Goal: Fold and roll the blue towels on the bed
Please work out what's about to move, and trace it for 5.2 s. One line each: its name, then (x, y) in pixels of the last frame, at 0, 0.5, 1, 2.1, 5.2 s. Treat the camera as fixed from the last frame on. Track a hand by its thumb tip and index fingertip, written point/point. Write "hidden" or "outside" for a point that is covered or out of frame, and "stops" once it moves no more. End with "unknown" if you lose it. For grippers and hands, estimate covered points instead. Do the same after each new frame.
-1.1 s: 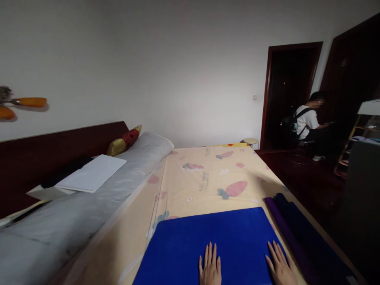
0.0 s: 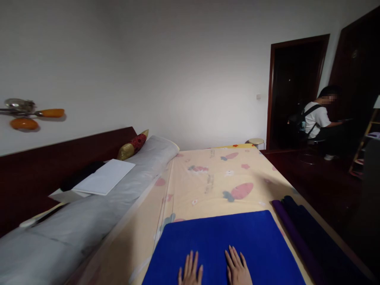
bright blue towel: (221, 249) (221, 249) (221, 249) (221, 249) (221, 234)
left hand: (199, 268)/(195, 254) (177, 267)/(175, 252) (220, 267)/(220, 249) (193, 264)/(190, 250) (204, 195)/(204, 198)
right hand: (227, 266)/(224, 251) (227, 266)/(225, 251) (226, 266)/(223, 250) (257, 260)/(262, 244) (255, 244)/(251, 232)

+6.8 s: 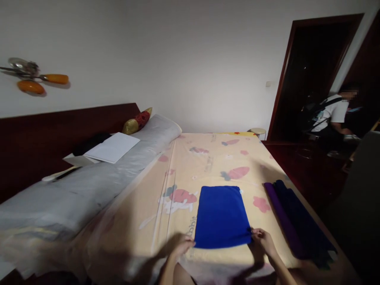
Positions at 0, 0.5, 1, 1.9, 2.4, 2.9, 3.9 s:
left hand: (201, 238)/(193, 243) (199, 247)/(191, 255) (196, 244)/(194, 251) (211, 233)/(212, 221) (207, 241)/(208, 226) (209, 237)/(208, 225) (214, 203)/(215, 194)
right hand: (252, 232)/(253, 232) (255, 243)/(255, 240) (255, 242)/(255, 246) (230, 234)/(229, 222) (237, 240)/(240, 227) (237, 238)/(239, 224) (221, 204)/(221, 195)

